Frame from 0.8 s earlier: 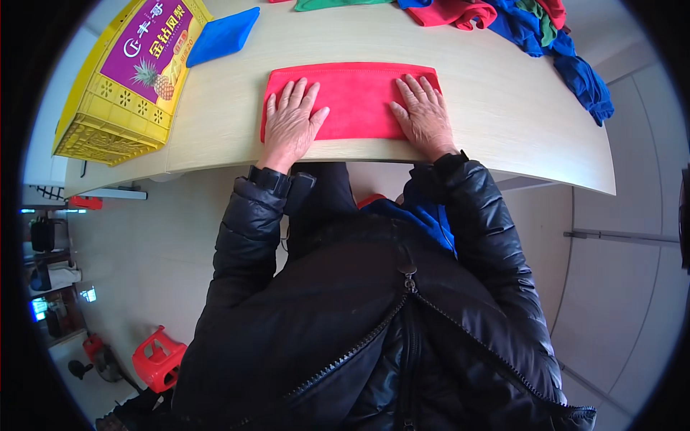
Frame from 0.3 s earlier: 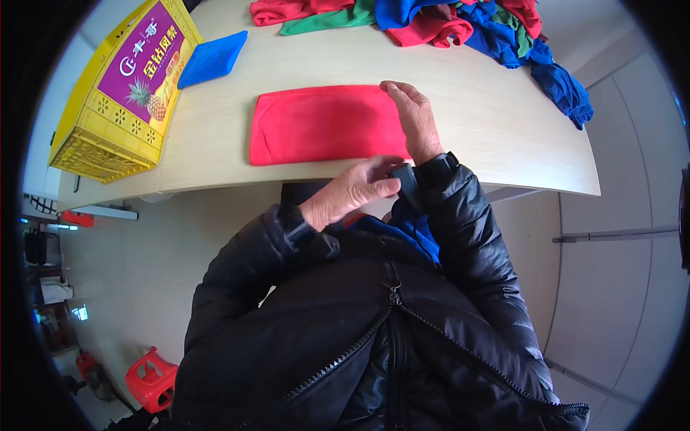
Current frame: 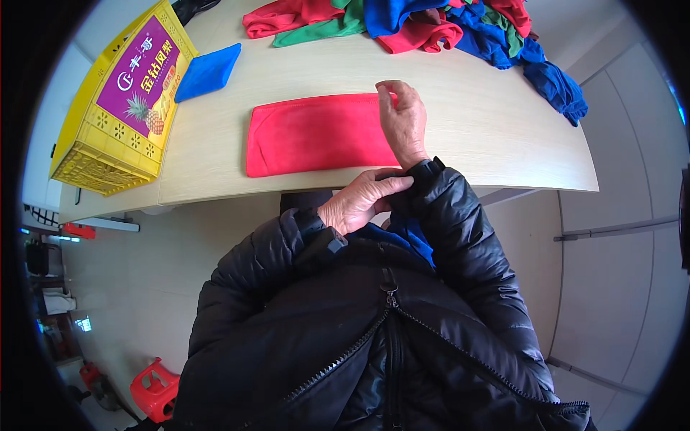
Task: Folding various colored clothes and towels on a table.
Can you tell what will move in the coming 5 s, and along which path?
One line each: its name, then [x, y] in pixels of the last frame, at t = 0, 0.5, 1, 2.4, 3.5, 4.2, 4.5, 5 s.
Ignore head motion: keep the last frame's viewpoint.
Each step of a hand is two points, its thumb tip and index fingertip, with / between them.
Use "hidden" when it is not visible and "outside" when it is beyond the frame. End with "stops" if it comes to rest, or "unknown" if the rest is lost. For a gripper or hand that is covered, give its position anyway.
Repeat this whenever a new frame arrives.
red towel: [328, 133] [328, 133] [329, 132] hidden [334, 149] [341, 151] [346, 149] [333, 147]
left hand: [405, 179]/[413, 180] [402, 183]/[410, 187] [295, 138]/[283, 116] unknown
right hand: [380, 90]/[381, 89] [356, 124]/[359, 125] [369, 125]/[378, 106] unknown

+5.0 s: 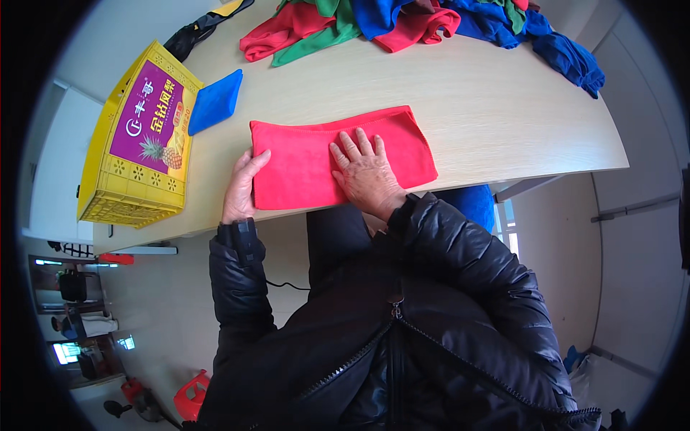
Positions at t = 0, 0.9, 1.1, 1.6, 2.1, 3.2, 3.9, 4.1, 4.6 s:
red towel: [343, 162] [375, 147] [376, 149] [368, 148] [371, 150] [364, 151] [371, 158] [378, 157] [375, 148]
left hand: [265, 152]/[274, 142] [404, 131]/[386, 135] [385, 120]/[377, 134] [366, 174]/[351, 138] [365, 154]/[351, 123] [364, 157]/[347, 129] [367, 164]/[348, 134] [383, 161]/[360, 130] [394, 181]/[376, 148]
right hand: [335, 172]/[336, 142] [368, 235]/[365, 220] [374, 225]/[370, 215] [370, 149]/[368, 120] [383, 168]/[384, 136] [369, 152]/[366, 125] [360, 145]/[353, 118] [377, 142]/[373, 115] [390, 142]/[386, 114]

